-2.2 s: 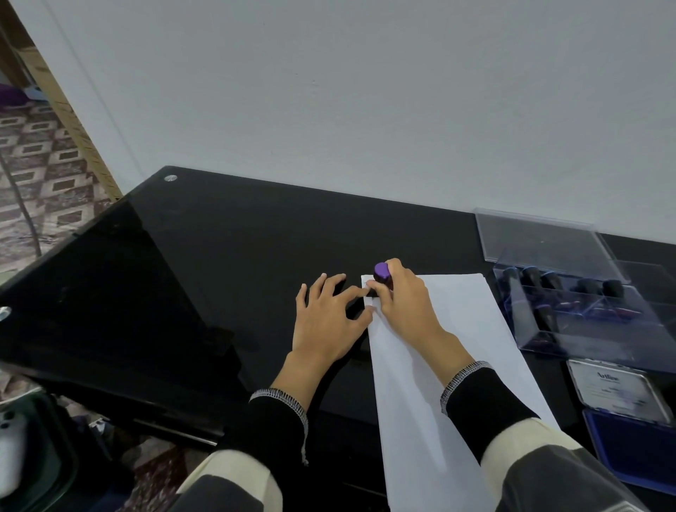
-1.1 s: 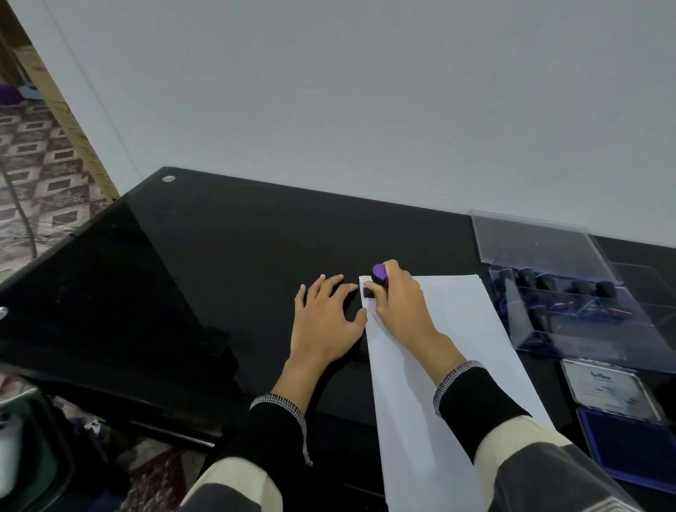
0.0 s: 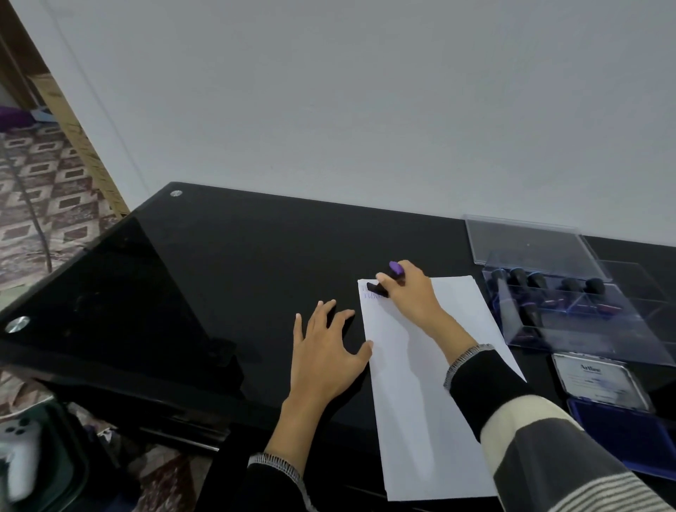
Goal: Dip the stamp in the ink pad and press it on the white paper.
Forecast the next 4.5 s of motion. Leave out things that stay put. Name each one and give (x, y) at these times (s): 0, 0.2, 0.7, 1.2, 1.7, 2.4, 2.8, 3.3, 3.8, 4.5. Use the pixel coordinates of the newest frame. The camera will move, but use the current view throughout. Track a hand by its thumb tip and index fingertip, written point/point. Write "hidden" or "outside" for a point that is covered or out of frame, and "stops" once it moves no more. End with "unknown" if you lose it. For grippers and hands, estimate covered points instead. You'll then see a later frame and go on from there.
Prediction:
black stamp with purple top: (390, 279) (425, 278) (431, 284) (423, 295) (668, 394) (674, 439) (664, 444) stops
left hand: (370, 336)/(351, 304) (370, 336)/(352, 304) (370, 337)/(353, 305) (373, 340)/(369, 316) (560, 398)/(553, 360) (626, 456)/(585, 380) (438, 336)/(445, 323) (376, 329)/(372, 308) (375, 333)/(369, 313) (375, 335)/(369, 313)
right hand: (380, 272)/(387, 270) (422, 270)/(417, 275) (433, 277)/(427, 279) (414, 301)/(419, 287) (664, 382)/(661, 395) (648, 426)/outside (640, 432)/(675, 449) (641, 436)/(675, 456) stops

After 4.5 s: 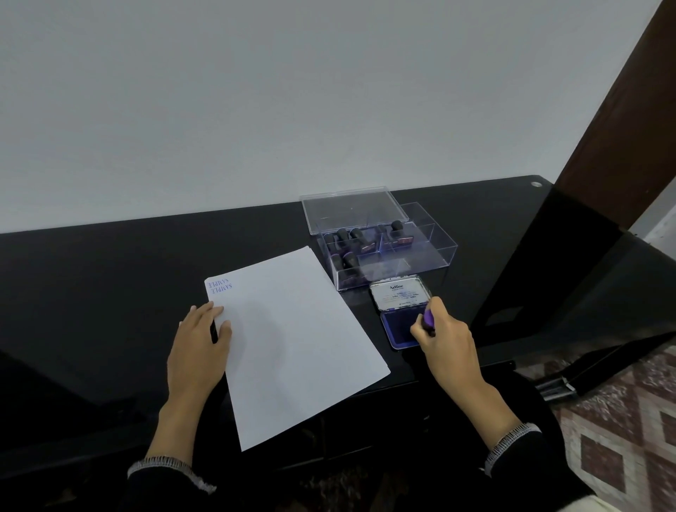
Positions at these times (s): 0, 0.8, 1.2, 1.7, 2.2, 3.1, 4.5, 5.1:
black stamp with purple top: (428, 320) (275, 277) (225, 273) (219, 282) stops
right hand: (420, 321)/(432, 324) (272, 276)/(281, 279) (217, 272)/(225, 269) (210, 282)/(217, 275) (208, 284)/(215, 275) (207, 286)/(210, 278) stops

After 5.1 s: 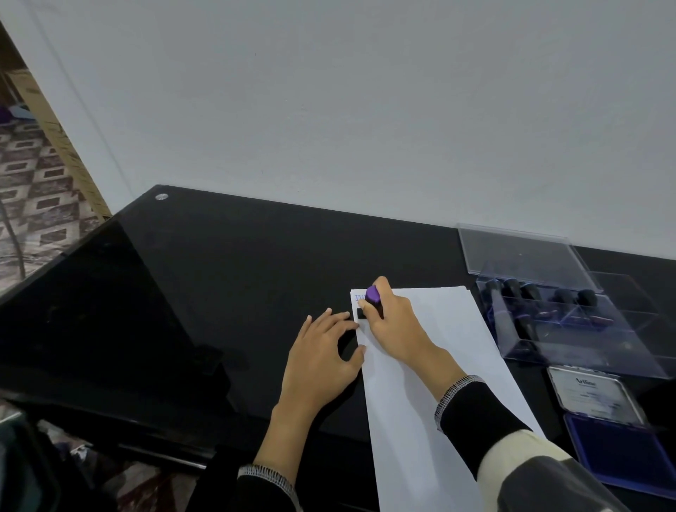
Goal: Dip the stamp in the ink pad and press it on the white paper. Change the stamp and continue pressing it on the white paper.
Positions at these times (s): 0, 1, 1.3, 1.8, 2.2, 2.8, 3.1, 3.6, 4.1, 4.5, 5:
black stamp with purple top: (371, 301) (409, 293) (411, 292) (597, 309) (640, 332) (598, 317) (575, 329) (576, 333) (578, 336) stops
black stamp with purple top: (526, 328) (526, 328) (526, 328) (526, 328) (526, 328) (526, 328) (526, 328) (526, 328) (585, 298) outside outside
left hand: (363, 340)/(359, 316) (363, 343)/(358, 322) (362, 344)/(360, 334) (481, 344)/(487, 321) (511, 360)/(529, 326) (508, 358)/(520, 319) (506, 358)/(520, 320) (508, 359)/(526, 321) (501, 357)/(499, 327) (618, 471)/(589, 416) (622, 487)/(587, 413)
right hand: (360, 300)/(366, 290) (406, 283)/(406, 293) (402, 297)/(409, 284) (561, 309)/(590, 308) (617, 331)/(621, 313) (576, 311)/(575, 298) (578, 331)/(580, 315) (550, 305)/(563, 302) (571, 301)/(579, 285) outside (671, 438)/outside

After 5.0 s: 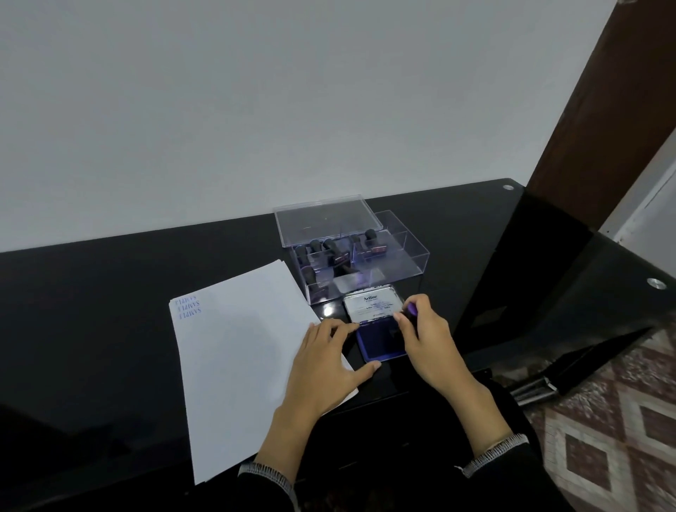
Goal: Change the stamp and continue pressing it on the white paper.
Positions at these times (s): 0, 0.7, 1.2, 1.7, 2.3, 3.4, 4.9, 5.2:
black stamp with purple top: (409, 315) (402, 325) (402, 325) (400, 327) (402, 326) (403, 328) (358, 308) (272, 292)
stack of white paper: (250, 359) (250, 359) (250, 359) (250, 359) (250, 359) (247, 334) (255, 332) (253, 334)
left hand: (379, 359)/(359, 319) (378, 358)/(358, 319) (345, 326)/(343, 316) (207, 333)/(187, 318) (215, 335)/(191, 317) (297, 393)/(298, 357) (234, 338)/(218, 311) (194, 331)/(203, 311)
right hand: (398, 312)/(402, 313) (391, 326)/(399, 325) (391, 328)/(396, 326) (391, 330)/(394, 328) (393, 328)/(396, 325) (393, 329)/(397, 326) (344, 308)/(348, 306) (269, 287)/(274, 279)

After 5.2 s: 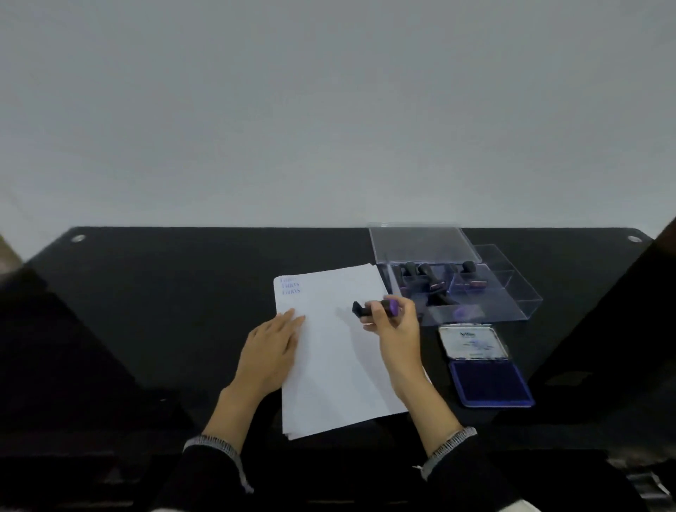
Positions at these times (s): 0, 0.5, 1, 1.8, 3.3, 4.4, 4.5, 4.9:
black stamp with purple top: (376, 308) (326, 281) (292, 276) (286, 282) (284, 284) (314, 273) (329, 274) (327, 276)
left hand: (295, 329)/(301, 311) (287, 326)/(280, 308) (288, 322)/(280, 303) (288, 318)/(271, 290) stops
right hand: (375, 303)/(381, 296) (322, 278)/(326, 272) (286, 274)/(295, 270) (278, 281)/(287, 269) (276, 283)/(283, 272) (310, 262)/(317, 266) (327, 263)/(328, 270) (326, 266)/(331, 270)

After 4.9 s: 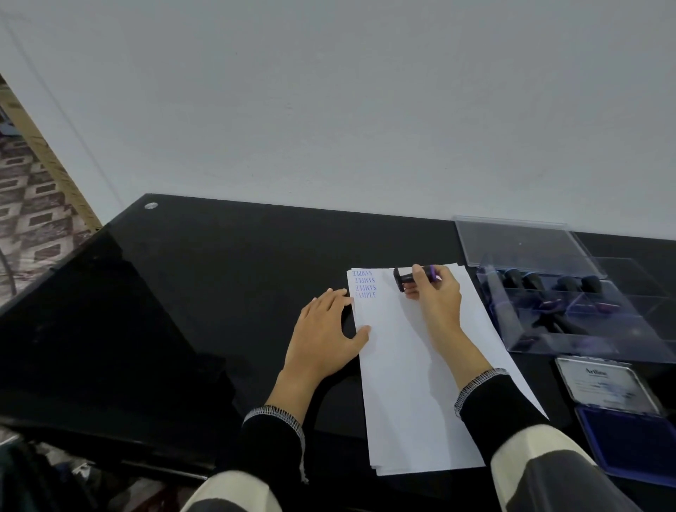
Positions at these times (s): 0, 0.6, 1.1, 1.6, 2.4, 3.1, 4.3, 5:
black stamp with purple top: (416, 277) (491, 310) outside (671, 412) (639, 413) (642, 417) (607, 422) (622, 424)
left hand: (367, 321)/(352, 291) (369, 326)/(367, 306) (527, 383)/(533, 365) (630, 474)/(595, 394) (575, 399)/(581, 363) (385, 347)/(367, 321) (389, 351)/(367, 323) (375, 344)/(361, 323)
right hand: (417, 266)/(420, 269) (479, 312)/(500, 301) outside (653, 400)/(673, 413) (627, 405)/(647, 409) (616, 416)/(632, 417) (631, 450)/(619, 438) (639, 444)/(631, 439)

